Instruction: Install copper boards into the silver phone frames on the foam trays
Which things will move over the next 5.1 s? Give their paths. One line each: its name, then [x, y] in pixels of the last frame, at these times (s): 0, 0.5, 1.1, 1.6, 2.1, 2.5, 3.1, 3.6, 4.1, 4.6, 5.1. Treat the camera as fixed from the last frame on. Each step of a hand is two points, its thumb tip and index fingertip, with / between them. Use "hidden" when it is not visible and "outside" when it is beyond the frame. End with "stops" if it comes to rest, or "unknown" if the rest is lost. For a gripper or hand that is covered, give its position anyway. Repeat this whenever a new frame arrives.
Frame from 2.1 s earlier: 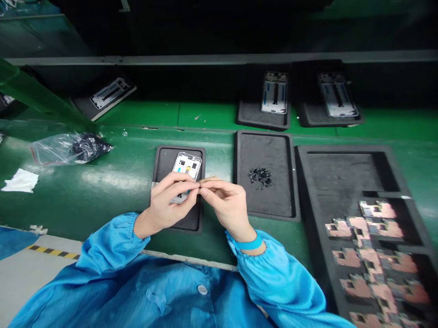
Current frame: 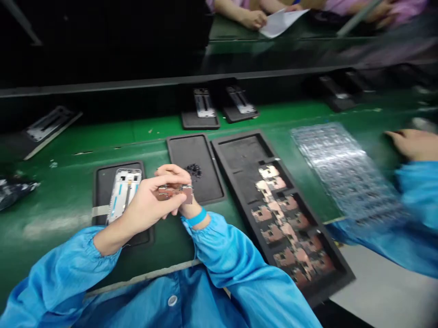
silver phone frame: [125, 195] [125, 195] [125, 195] [125, 195] [125, 195] [125, 195] [125, 195] [133, 204] [125, 200] [131, 202] [131, 202]
copper board: [174, 193] [127, 192] [127, 197] [129, 197] [135, 197] [136, 194] [150, 189] [159, 169] [137, 182] [137, 184] [138, 186]
left hand: [187, 193]/[189, 183] [132, 191]/[133, 190] [134, 196]/[135, 192] [134, 199]/[135, 196] [138, 195]/[138, 194] [125, 188]/[134, 190] [127, 189]/[143, 205] [137, 207]/[130, 186] [130, 217]/[135, 208] [129, 217]/[138, 218] [128, 216]/[138, 218]
right hand: [155, 173]/[159, 173] [141, 187]/[140, 188] [142, 189]/[137, 188] [141, 190]/[137, 190] [139, 189]/[141, 185] [129, 208]/[128, 187] [137, 197]/[139, 189] [147, 175]/[150, 168] [127, 187]/[128, 178] stops

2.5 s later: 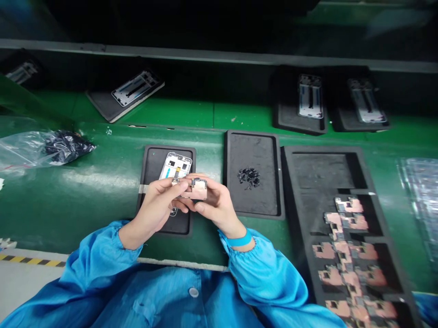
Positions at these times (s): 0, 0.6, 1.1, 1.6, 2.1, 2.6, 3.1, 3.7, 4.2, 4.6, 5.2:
silver phone frame: [173, 179] [173, 179] [177, 192] stops
copper board: [191, 188] [213, 184] [224, 165] [193, 176] [188, 180] [187, 181] [185, 180] [183, 177] stops
left hand: [192, 182]/[193, 184] [190, 183]/[196, 202] [180, 198]/[178, 174] [180, 209]/[186, 201] [177, 208]/[185, 211] [176, 206]/[184, 211] [175, 207]/[186, 207] [172, 197]/[173, 171] [171, 195]/[173, 169] [170, 194]/[173, 169] [161, 187]/[158, 161]
right hand: [194, 206]/[188, 179] [203, 196]/[196, 184] [205, 170]/[207, 162] [178, 176]/[180, 166] [176, 177]/[177, 168] [177, 176]/[179, 168] [175, 178]/[188, 177] [182, 176]/[188, 176] [182, 173]/[189, 173] stops

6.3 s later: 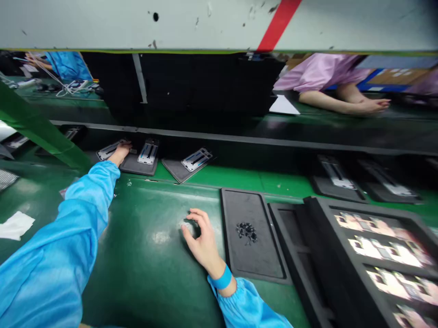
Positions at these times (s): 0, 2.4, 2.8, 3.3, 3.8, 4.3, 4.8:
copper board: hidden [362, 228] [313, 211] [183, 234] [180, 237] [182, 240] [181, 240]
left hand: [137, 138]/[133, 136] [375, 236]/[358, 230] [315, 219]/[306, 215] [187, 231]/[183, 232] [184, 236]/[184, 235] stops

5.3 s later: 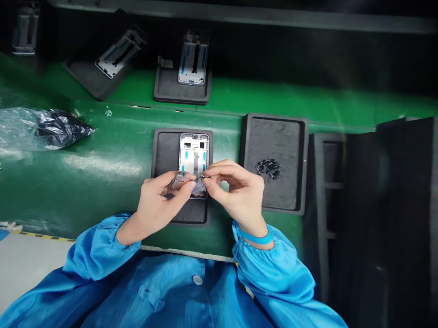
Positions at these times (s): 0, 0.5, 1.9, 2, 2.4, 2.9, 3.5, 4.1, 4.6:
left hand: [192, 183]/[195, 180] [192, 182]/[196, 178] [196, 191]/[198, 186] [197, 189]/[193, 183] [198, 184]/[194, 176] [196, 185]/[192, 184] [194, 185]/[192, 186] stops
right hand: [203, 178]/[204, 177] [205, 180]/[201, 180] [204, 182]/[205, 183] [202, 181]/[202, 182] [200, 179]/[199, 179] [196, 183]/[195, 184] stops

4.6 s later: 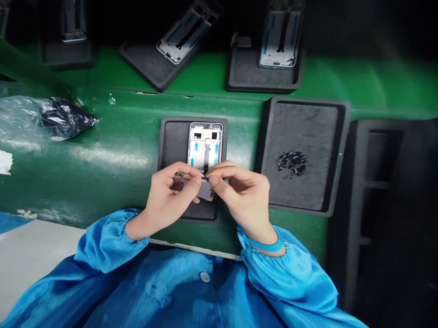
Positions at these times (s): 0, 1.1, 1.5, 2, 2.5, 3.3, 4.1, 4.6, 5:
black foam tray: [192, 169] [192, 169] [192, 169] [192, 169] [192, 169] [192, 169] [192, 169] [186, 177] [146, 155]
silver phone frame: [205, 157] [205, 157] [204, 161] [205, 153] [206, 160] [206, 160] [206, 160] [205, 158] [173, 135]
copper board: [194, 186] [220, 181] [261, 125] [212, 129] [207, 133] [207, 133] [210, 127] [222, 121] [185, 99]
black foam tray: [168, 45] [168, 45] [168, 45] [168, 45] [168, 45] [168, 45] [168, 45] [168, 45] [250, 28]
silver phone frame: [188, 31] [188, 31] [188, 31] [188, 31] [188, 31] [188, 31] [188, 31] [188, 31] outside
left hand: [205, 178]/[202, 181] [213, 181]/[213, 157] [207, 147]/[209, 132] [220, 176]/[226, 170] [210, 177]/[215, 181] [208, 179]/[211, 154] [165, 151]/[157, 133] [164, 150]/[158, 135] [131, 125]/[133, 111]
right hand: [207, 176]/[207, 182] [213, 201]/[210, 179] [247, 137]/[258, 119] [215, 135]/[216, 122] [209, 138]/[209, 129] [208, 138]/[216, 134] [213, 139]/[217, 133] [227, 101]/[227, 92] [230, 83]/[232, 78]

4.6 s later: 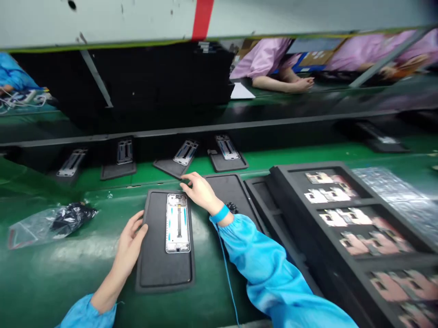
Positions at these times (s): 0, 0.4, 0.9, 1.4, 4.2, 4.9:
black foam tray: [166, 240] [138, 227] [206, 157] stops
silver phone frame: [177, 222] [154, 210] [210, 150] stops
copper board: [177, 200] [157, 191] [184, 165] [208, 142] stops
black foam tray: [176, 160] [177, 160] [171, 168] [162, 204] [169, 239] [169, 239]
silver phone frame: [185, 152] [187, 150] [185, 163] [178, 190] [176, 223] [176, 223]
left hand: [150, 222]/[145, 212] [126, 210]/[127, 199] unknown
right hand: [181, 185]/[181, 180] [181, 176]/[182, 173] [194, 193]/[191, 190] [203, 260]/[194, 250] unknown

